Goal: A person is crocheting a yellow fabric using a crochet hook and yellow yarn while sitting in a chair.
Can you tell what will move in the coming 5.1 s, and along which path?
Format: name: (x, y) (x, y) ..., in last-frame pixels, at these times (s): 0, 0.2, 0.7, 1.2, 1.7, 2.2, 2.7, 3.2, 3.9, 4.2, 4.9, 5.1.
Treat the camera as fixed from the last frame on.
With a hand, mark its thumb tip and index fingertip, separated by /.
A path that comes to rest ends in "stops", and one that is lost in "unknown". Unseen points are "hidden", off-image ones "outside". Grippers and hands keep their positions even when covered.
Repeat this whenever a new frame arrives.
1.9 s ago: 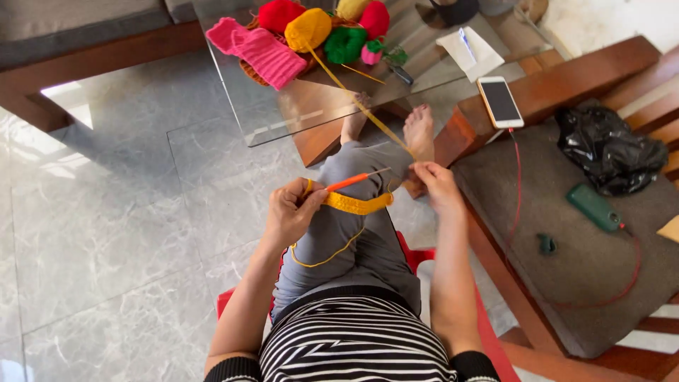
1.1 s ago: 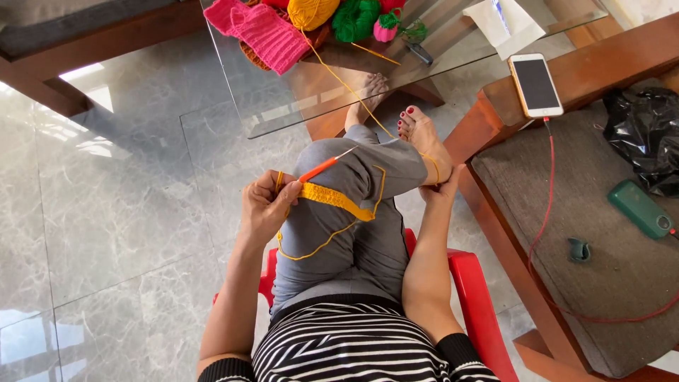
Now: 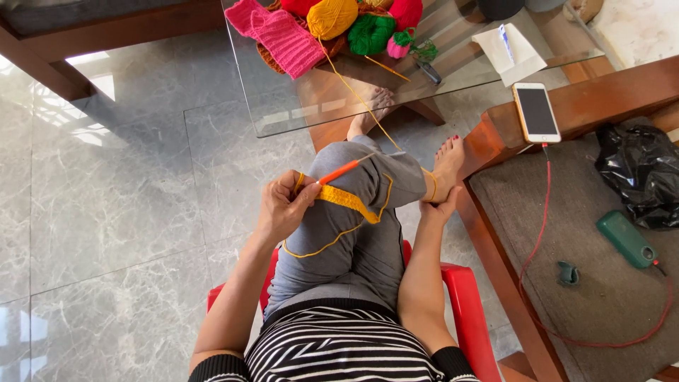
orange crochet hook: (339, 172) (339, 175) (338, 176) (334, 177) (330, 175) (318, 183) (306, 181) (308, 183) (306, 182) (316, 184) (342, 207) (348, 202)
yellow crocheted strip with trailing yarn: (346, 199) (344, 200) (340, 201) (335, 201) (333, 201) (326, 209) (322, 210) (323, 211) (321, 211) (329, 213) (381, 233) (386, 226)
left hand: (320, 184)/(316, 190) (320, 185)/(317, 191) (317, 187)/(315, 192) (313, 187)/(311, 193) (309, 186)/(307, 192) (295, 192)/(294, 195) (282, 188)/(279, 188) (283, 189)/(281, 191) (281, 188)/(278, 190) (290, 188)/(289, 191) (318, 219)/(314, 223) (327, 215)/(323, 219)
right hand: (462, 181)/(448, 177) (459, 184)/(441, 184) (457, 184)/(438, 181) (461, 184)/(445, 177) (463, 187)/(449, 176) (466, 190)/(450, 178) (466, 192)/(449, 180) (469, 198)/(451, 186) (456, 199)/(432, 200) (410, 195)/(380, 207) (448, 241)/(456, 243) (447, 231)/(456, 233)

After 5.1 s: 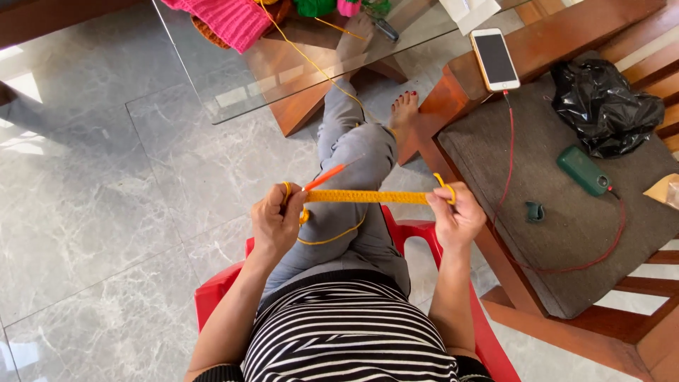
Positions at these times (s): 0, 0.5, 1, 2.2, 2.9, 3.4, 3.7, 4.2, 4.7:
orange crochet hook: (326, 176) (331, 172) (374, 193) (384, 255) (373, 239) (397, 257) (421, 254) (383, 272) (415, 253)
yellow crocheted strip with trailing yarn: (368, 196) (353, 188) (348, 240) (343, 214) (322, 210) (351, 218) (359, 220) (345, 224) (347, 232)
left hand: (305, 193)/(302, 198) (311, 186)/(307, 191) (341, 203)/(337, 205) (339, 227)/(292, 151) (300, 186)/(298, 200) (336, 215)/(336, 181) (306, 213)/(306, 238) (332, 242)/(263, 156) (343, 252)/(291, 156)
right hand: (429, 192)/(438, 192) (424, 180)/(441, 171) (347, 202)/(343, 193) (351, 222)/(350, 225) (336, 218)/(331, 218) (363, 227)/(363, 230) (383, 228)/(386, 228) (357, 242)/(351, 243) (375, 243)/(381, 239)

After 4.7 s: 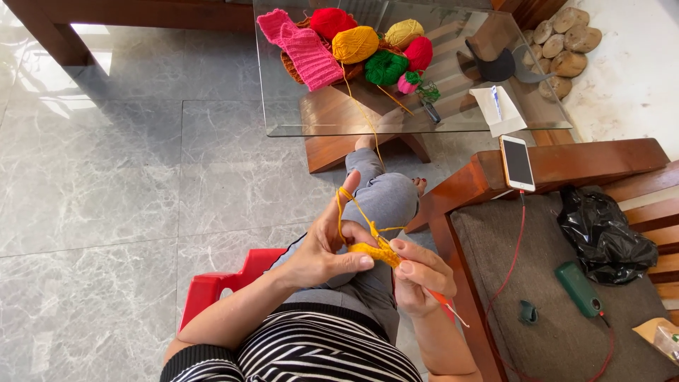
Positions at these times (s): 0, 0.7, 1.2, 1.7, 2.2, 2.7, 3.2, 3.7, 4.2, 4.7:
orange crochet hook: (433, 292) (411, 306) (397, 282) (422, 243) (425, 238) (410, 268) (379, 283) (413, 287) (427, 247) (412, 255)
yellow crocheted strip with trailing yarn: (379, 254) (371, 253) (356, 239) (379, 249) (381, 255) (366, 245) (355, 233) (358, 241) (377, 263) (365, 245)
left hand: (374, 269)/(352, 174) (360, 259)/(363, 185) (373, 245)/(347, 178) (370, 252)/(361, 180) (366, 249)/(363, 184) (363, 242)/(363, 193) (363, 233)/(360, 191) (366, 255)/(362, 188) (365, 256)/(371, 209) (372, 243)/(367, 197)
right hand: (398, 273)/(403, 271) (386, 272)/(381, 278) (374, 248)/(372, 244) (404, 241)/(405, 237) (406, 240)/(406, 236) (377, 256)/(382, 253) (359, 245)/(359, 245) (375, 266)/(376, 262) (406, 248)/(406, 245) (382, 243)/(384, 238)

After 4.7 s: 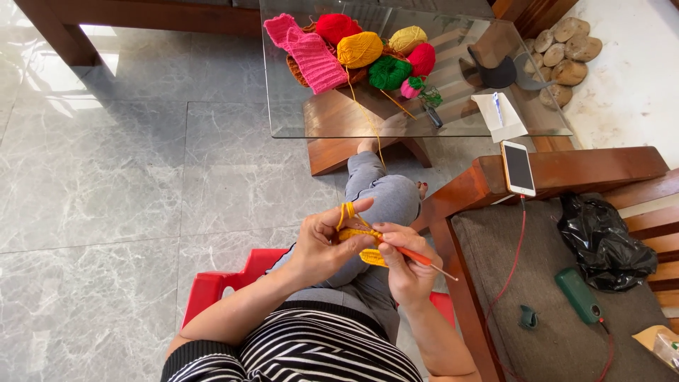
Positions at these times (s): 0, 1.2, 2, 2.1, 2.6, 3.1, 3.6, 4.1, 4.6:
orange crochet hook: (414, 256) (422, 277) (421, 247) (423, 246) (415, 259) (381, 268) (417, 281) (423, 289) (407, 302)
yellow crocheted strip with trailing yarn: (367, 245) (374, 262) (382, 267) (383, 269) (376, 264) (356, 254) (369, 259) (361, 275) (355, 272)
left hand: (374, 243)/(370, 198) (364, 248)/(374, 220) (363, 242)/(365, 209) (357, 223)/(358, 215) (380, 264)/(378, 202) (369, 251)/(368, 202) (366, 251)/(372, 210) (360, 257)/(368, 234) (353, 253)/(361, 228)
right hand: (384, 243)/(386, 239) (400, 267)/(391, 265) (414, 249)/(407, 247) (416, 250)/(410, 247) (400, 257)/(398, 251) (375, 263)/(374, 261) (400, 267)/(395, 264) (410, 285)/(408, 279) (392, 296)/(391, 289)

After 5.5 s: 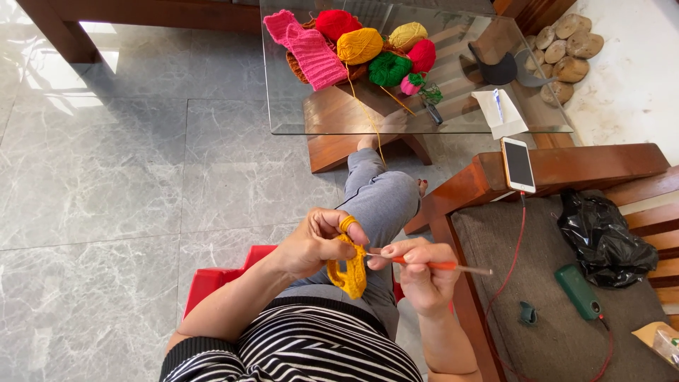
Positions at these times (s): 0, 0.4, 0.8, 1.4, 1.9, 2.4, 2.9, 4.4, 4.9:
orange crochet hook: (429, 263) (399, 237) (403, 227) (419, 235) (423, 244) (439, 246) (433, 267) (424, 266) (376, 276)
yellow crocheted strip with trailing yarn: (351, 272) (369, 255) (383, 251) (388, 263) (392, 270) (402, 269) (393, 251) (383, 251) (368, 228)
left hand: (360, 257)/(366, 240) (362, 235)/(371, 227) (378, 247)/(376, 226) (348, 214)/(334, 226) (366, 224)/(366, 175) (363, 221)/(344, 237) (386, 253)/(373, 188) (366, 239)/(374, 218) (364, 232)/(365, 203)
right hand: (419, 265)/(411, 259) (399, 236)/(391, 235) (408, 224)/(396, 224) (411, 235)/(402, 236) (412, 246)/(404, 249) (426, 248)/(418, 247) (407, 258)/(407, 249) (394, 255)/(392, 248) (359, 257)/(363, 250)

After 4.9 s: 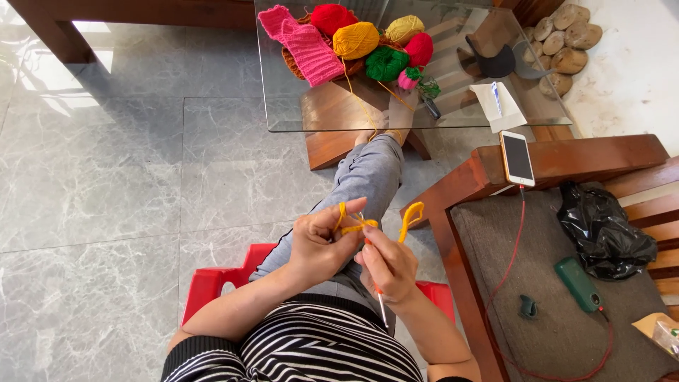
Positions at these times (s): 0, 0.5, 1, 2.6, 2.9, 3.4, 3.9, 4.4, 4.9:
orange crochet hook: (375, 276) (393, 279) (420, 241) (638, 357) (677, 371) (663, 348) (573, 288) (439, 208) (446, 212)
yellow crocheted strip with trailing yarn: (366, 227) (363, 241) (380, 260) (554, 338) (577, 345) (566, 335) (504, 299) (410, 235) (419, 236)
left hand: (362, 231)/(362, 202) (363, 243)/(366, 204) (365, 251)/(361, 232) (392, 102)/(381, 121) (459, 26)/(441, 37) unknown
right hand: (357, 257)/(361, 250) (371, 270)/(370, 263) (418, 240)/(411, 239) outside/(668, 335) outside outside (579, 292)/(564, 286) (435, 209)/(429, 207) (440, 212)/(433, 211)

